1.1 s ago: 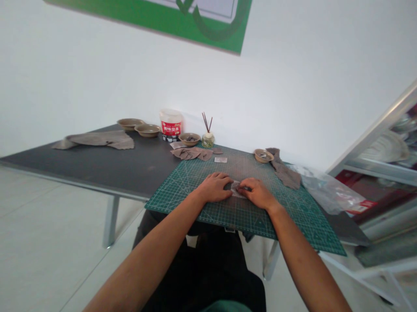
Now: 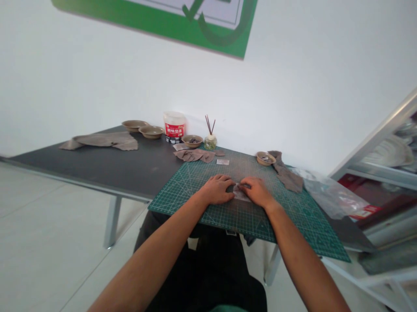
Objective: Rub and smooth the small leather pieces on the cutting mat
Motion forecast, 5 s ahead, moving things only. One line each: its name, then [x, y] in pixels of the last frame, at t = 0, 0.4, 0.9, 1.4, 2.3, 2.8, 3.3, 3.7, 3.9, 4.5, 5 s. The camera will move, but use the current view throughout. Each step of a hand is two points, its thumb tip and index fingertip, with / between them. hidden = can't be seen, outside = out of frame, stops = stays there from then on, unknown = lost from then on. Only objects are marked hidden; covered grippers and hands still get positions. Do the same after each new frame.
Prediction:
square sandpaper sheet marked 320: [240, 193] [238, 192] [240, 192] [240, 192] [243, 192] [243, 189] [246, 173] [244, 171] [230, 162] [236, 163] [238, 163]
tiny brown workpiece: [242, 187] [240, 192] [244, 192] [244, 192] [258, 183] hidden hidden hidden [254, 183] stops
left hand: [233, 195]/[237, 185] [233, 196]/[237, 185] [233, 195]/[237, 186] [234, 195]/[237, 185] [238, 195]/[238, 185] [239, 191]/[238, 186] [239, 177]/[240, 171] [240, 170]/[240, 174] [230, 158]/[231, 158] [235, 160]/[236, 158] [235, 163]/[236, 157]
right hand: [241, 187]/[240, 187] [240, 194]/[240, 193] [244, 195]/[244, 194] [244, 194]/[244, 194] [258, 182]/[257, 183] [251, 184]/[251, 189] [255, 177]/[254, 177] [253, 174]/[250, 172] [275, 169]/[278, 165] [245, 164]/[242, 161] [243, 165]/[241, 164]

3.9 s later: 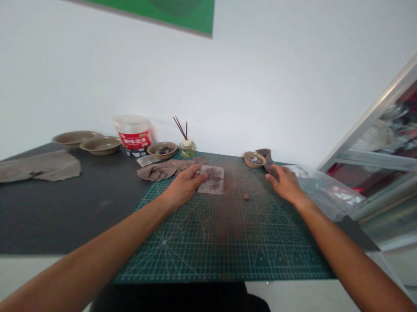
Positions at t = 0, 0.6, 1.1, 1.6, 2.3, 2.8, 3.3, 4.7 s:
square sandpaper sheet marked 320: [211, 180] [220, 179] [222, 180] [202, 189] [236, 213] [192, 179] [198, 186] [199, 161]
dark brown cloth: [270, 165] [270, 165] [270, 165] [267, 162] [253, 182] [240, 204] [220, 187] [217, 175]
small rectangular sanding block: [204, 173] [204, 173] [204, 173] [204, 173] [204, 173] [207, 170] [210, 168] [210, 143]
left hand: [211, 176]/[213, 174] [217, 178]/[220, 172] [218, 182]/[219, 171] [197, 184]/[203, 184] [248, 196]/[244, 197] [209, 164]/[205, 171] [206, 169]/[209, 170] [209, 147]/[208, 150]
right hand: [267, 176]/[269, 169] [231, 181]/[228, 174] [229, 183]/[226, 179] [261, 172]/[263, 163] unknown

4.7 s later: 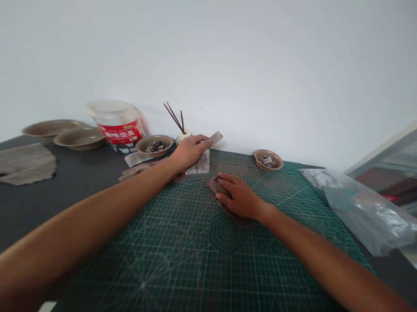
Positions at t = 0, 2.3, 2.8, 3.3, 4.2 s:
square sandpaper sheet marked 320: [199, 163] [146, 181] [145, 179] [148, 183] [157, 192]
dark brown cloth: [222, 191] [252, 190] [195, 193] [233, 157] [214, 197]
small rectangular sanding block: [214, 139] [160, 152] [159, 151] [168, 155] [186, 162]
left hand: [212, 146]/[211, 148] [158, 157]/[159, 164] [159, 157]/[160, 162] unknown
right hand: [218, 195]/[216, 182] [251, 188]/[243, 180] [202, 202]/[194, 189] [234, 161]/[232, 156] [194, 164]/[191, 159]

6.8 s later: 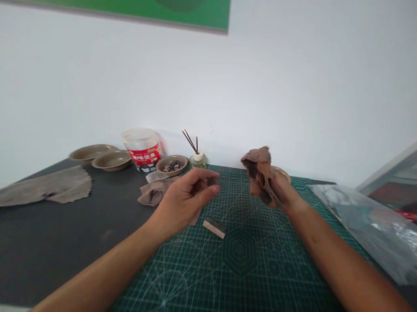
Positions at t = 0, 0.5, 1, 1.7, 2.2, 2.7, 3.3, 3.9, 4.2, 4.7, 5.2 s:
dark brown cloth: [246, 187] [264, 200] [257, 210] [240, 213] [272, 206] [267, 211] [248, 221] stops
crumpled light brown cloth: [155, 192] [155, 192] [155, 192] [155, 192] [155, 192] [155, 192] [151, 197] [173, 188] [196, 182] [226, 198] [222, 195]
left hand: [219, 189]/[217, 178] [251, 201]/[254, 190] [250, 207]/[251, 196] [235, 188]/[239, 197] [246, 197]/[251, 205] [231, 191]/[234, 195] [138, 176]/[146, 176] [167, 191]/[171, 183] [169, 179]/[172, 172] [224, 188]/[229, 188] [221, 174]/[224, 180]

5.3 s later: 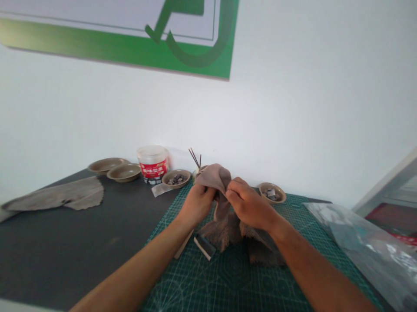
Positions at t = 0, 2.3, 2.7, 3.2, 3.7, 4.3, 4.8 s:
tiny brown workpiece: hidden [226, 194] [199, 191] [186, 188] [186, 189] [187, 188] [189, 192]
crumpled light brown cloth: [220, 199] [245, 180] [230, 197] stops
left hand: [220, 185]/[222, 191] [229, 198]/[227, 191] [199, 193]/[200, 189] [185, 192]/[187, 186] [186, 192]/[188, 189] [187, 194]/[189, 187] [184, 199]/[190, 191]
right hand: [227, 191]/[230, 200] [248, 172]/[239, 168] [218, 179]/[221, 177] [190, 163]/[191, 161] [188, 150]/[197, 158] [193, 152]/[200, 162] [194, 152]/[201, 162]

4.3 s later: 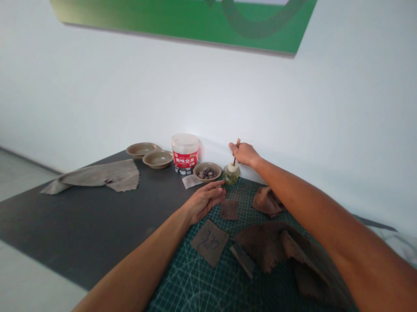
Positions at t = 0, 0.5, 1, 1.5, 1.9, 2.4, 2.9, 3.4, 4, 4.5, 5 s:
tiny brown workpiece: [222, 184] [224, 189] [223, 190] [222, 187] [222, 186] [223, 187] [229, 191] [232, 194] [232, 199] stops
bunch of reed sticks: [237, 152] [238, 153] [238, 152] [238, 152] [239, 153] [252, 149] [272, 176] [273, 181] [274, 183] [275, 182] [270, 185]
left hand: [223, 191]/[223, 183] [219, 195]/[225, 187] [221, 188]/[221, 188] [220, 190]/[219, 185] [219, 190]/[220, 183] [221, 191]/[222, 184] [227, 196]/[230, 188] [229, 199]/[233, 191] [232, 201]/[236, 195] [232, 202]/[237, 201] [233, 203]/[239, 202]
right hand: [229, 144]/[234, 156] [231, 145]/[235, 156] [230, 144]/[234, 156] [232, 144]/[235, 156] [232, 145]/[235, 158] [253, 133]/[250, 148] [296, 156]/[278, 173] [298, 162]/[280, 177] [296, 160]/[280, 177] [294, 161]/[280, 176] [289, 161]/[277, 177]

